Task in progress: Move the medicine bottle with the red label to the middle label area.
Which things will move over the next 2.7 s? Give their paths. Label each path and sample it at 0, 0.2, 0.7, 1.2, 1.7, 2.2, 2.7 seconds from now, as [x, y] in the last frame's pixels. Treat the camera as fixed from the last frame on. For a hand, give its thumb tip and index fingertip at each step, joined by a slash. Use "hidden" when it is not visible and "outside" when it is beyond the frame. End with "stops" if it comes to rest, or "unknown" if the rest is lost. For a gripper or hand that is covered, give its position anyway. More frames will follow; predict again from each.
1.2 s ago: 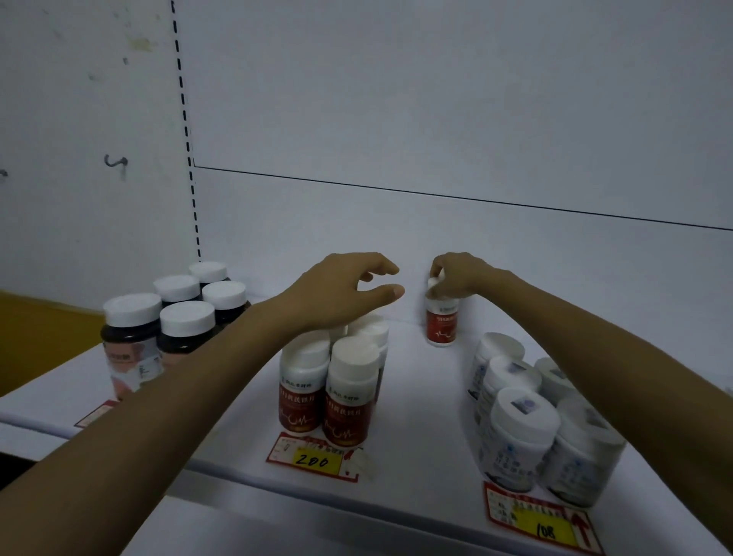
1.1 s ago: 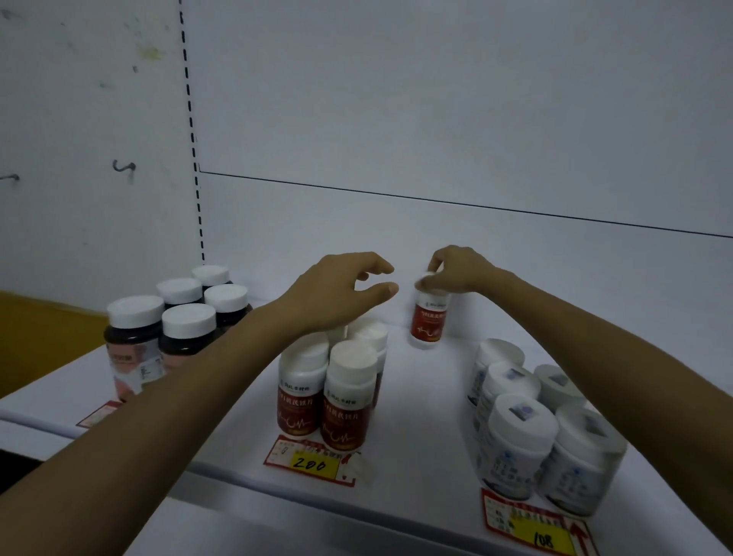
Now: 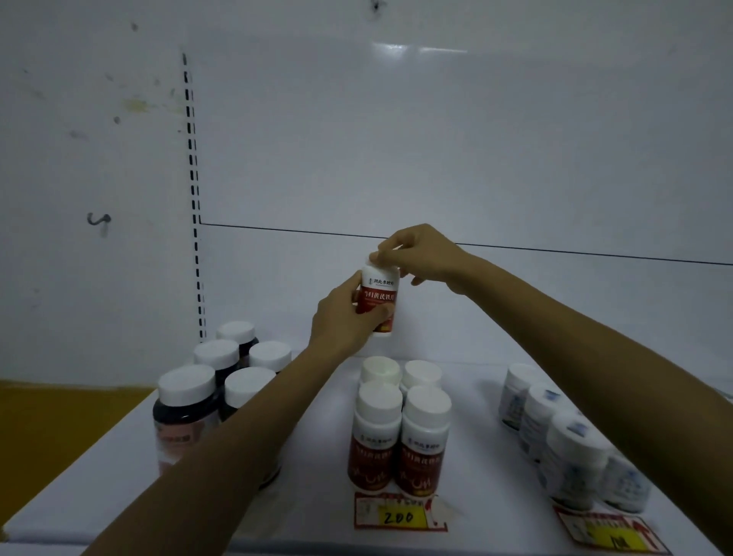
white medicine bottle with red label: [379, 297] [386, 302] [370, 356] [378, 355] stops
left hand: [391, 300]/[369, 274] [389, 303]/[355, 270] [341, 337]/[348, 342] [356, 367]/[391, 375] [345, 359]/[378, 363] [333, 340]/[345, 323] [133, 323]/[166, 290]
right hand: [371, 253]/[378, 258] [383, 267]/[392, 259] [367, 344]/[380, 338] [368, 330]/[376, 339] [452, 368]/[400, 377] [464, 352]/[437, 349] [314, 383]/[302, 351]

